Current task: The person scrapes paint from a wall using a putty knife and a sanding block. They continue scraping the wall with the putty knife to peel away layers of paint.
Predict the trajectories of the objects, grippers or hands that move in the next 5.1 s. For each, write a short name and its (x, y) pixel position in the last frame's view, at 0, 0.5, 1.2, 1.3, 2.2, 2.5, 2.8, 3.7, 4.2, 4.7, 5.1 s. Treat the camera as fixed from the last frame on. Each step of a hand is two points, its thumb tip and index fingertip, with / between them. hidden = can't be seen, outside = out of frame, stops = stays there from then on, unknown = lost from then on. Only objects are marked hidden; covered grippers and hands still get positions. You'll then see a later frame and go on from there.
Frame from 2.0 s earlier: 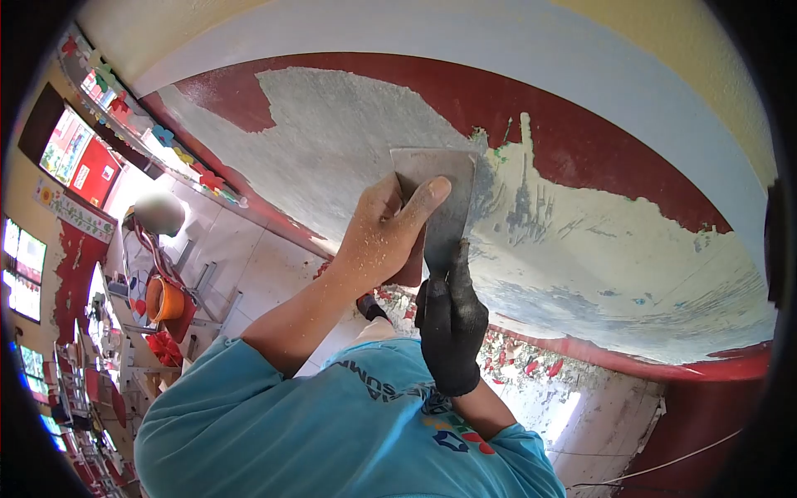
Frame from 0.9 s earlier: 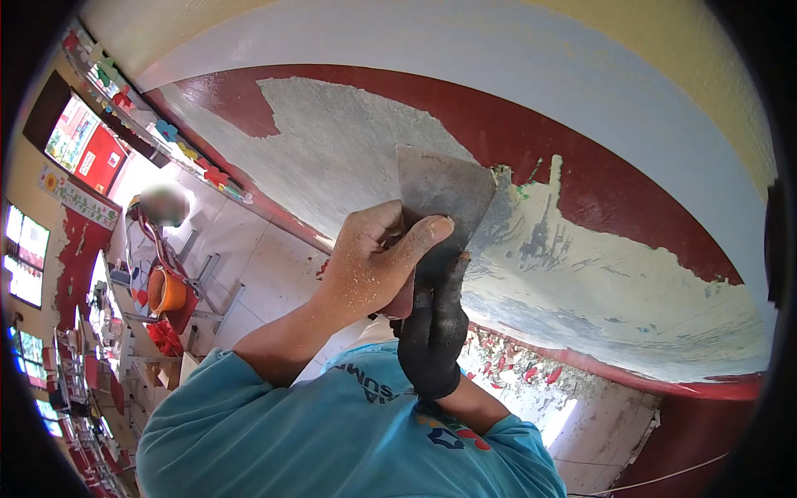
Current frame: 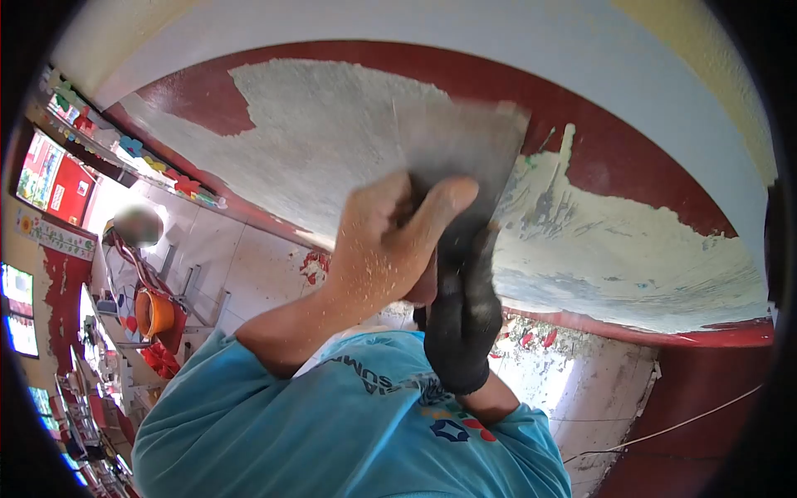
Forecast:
metal putty knife: (463, 212) (457, 238) (478, 260) (479, 252) (475, 232) (477, 235) (477, 236) (471, 227) (468, 238) (474, 227) (473, 219)
reddish-brown sanding block: (423, 279) (419, 297) (387, 276) (394, 291) (440, 291) (445, 293) (446, 294) (440, 284) (436, 291) (443, 285) (445, 280)
left hand: (460, 190)/(436, 222) (461, 221)/(436, 250) (423, 203)/(404, 210) (441, 217)/(425, 219) (487, 206)/(468, 228) (489, 206)/(464, 234) (489, 201)/(463, 228) (475, 196)/(454, 211) (476, 208)/(442, 234) (485, 197)/(451, 226) (488, 186)/(454, 219)
right hand: (438, 280)/(459, 229) (432, 309)/(463, 259) (473, 322)/(494, 278) (472, 318)/(498, 270) (458, 301)/(483, 254) (463, 300)/(489, 254) (463, 298)/(486, 255) (454, 288)/(472, 248) (456, 295)/(479, 249) (444, 298)/(489, 247) (444, 287)/(487, 238)

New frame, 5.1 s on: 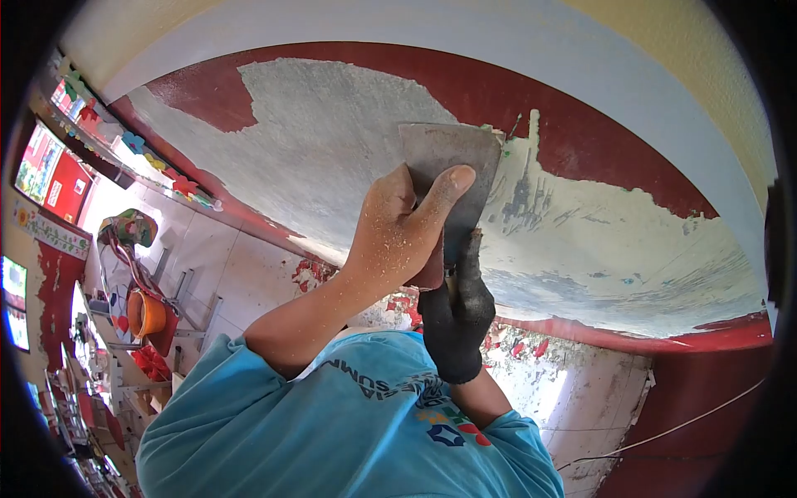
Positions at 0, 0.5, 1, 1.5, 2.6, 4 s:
metal putty knife: (457, 209) (458, 208) (451, 217) (451, 201) (428, 226) (443, 203)
reddish-brown sanding block: (430, 264) (432, 262) (423, 268) (422, 259) (396, 271) (415, 254)
left hand: (468, 174)/(438, 208) (467, 169)/(440, 209) (456, 179)/(432, 201) (452, 171)/(433, 189) (432, 198)/(407, 225) (445, 166)/(430, 207)
right hand: (430, 278)/(471, 229) (439, 284)/(471, 230) (432, 290)/(452, 241) (434, 278)/(467, 226) (417, 283)/(443, 238) (443, 282)/(457, 233)

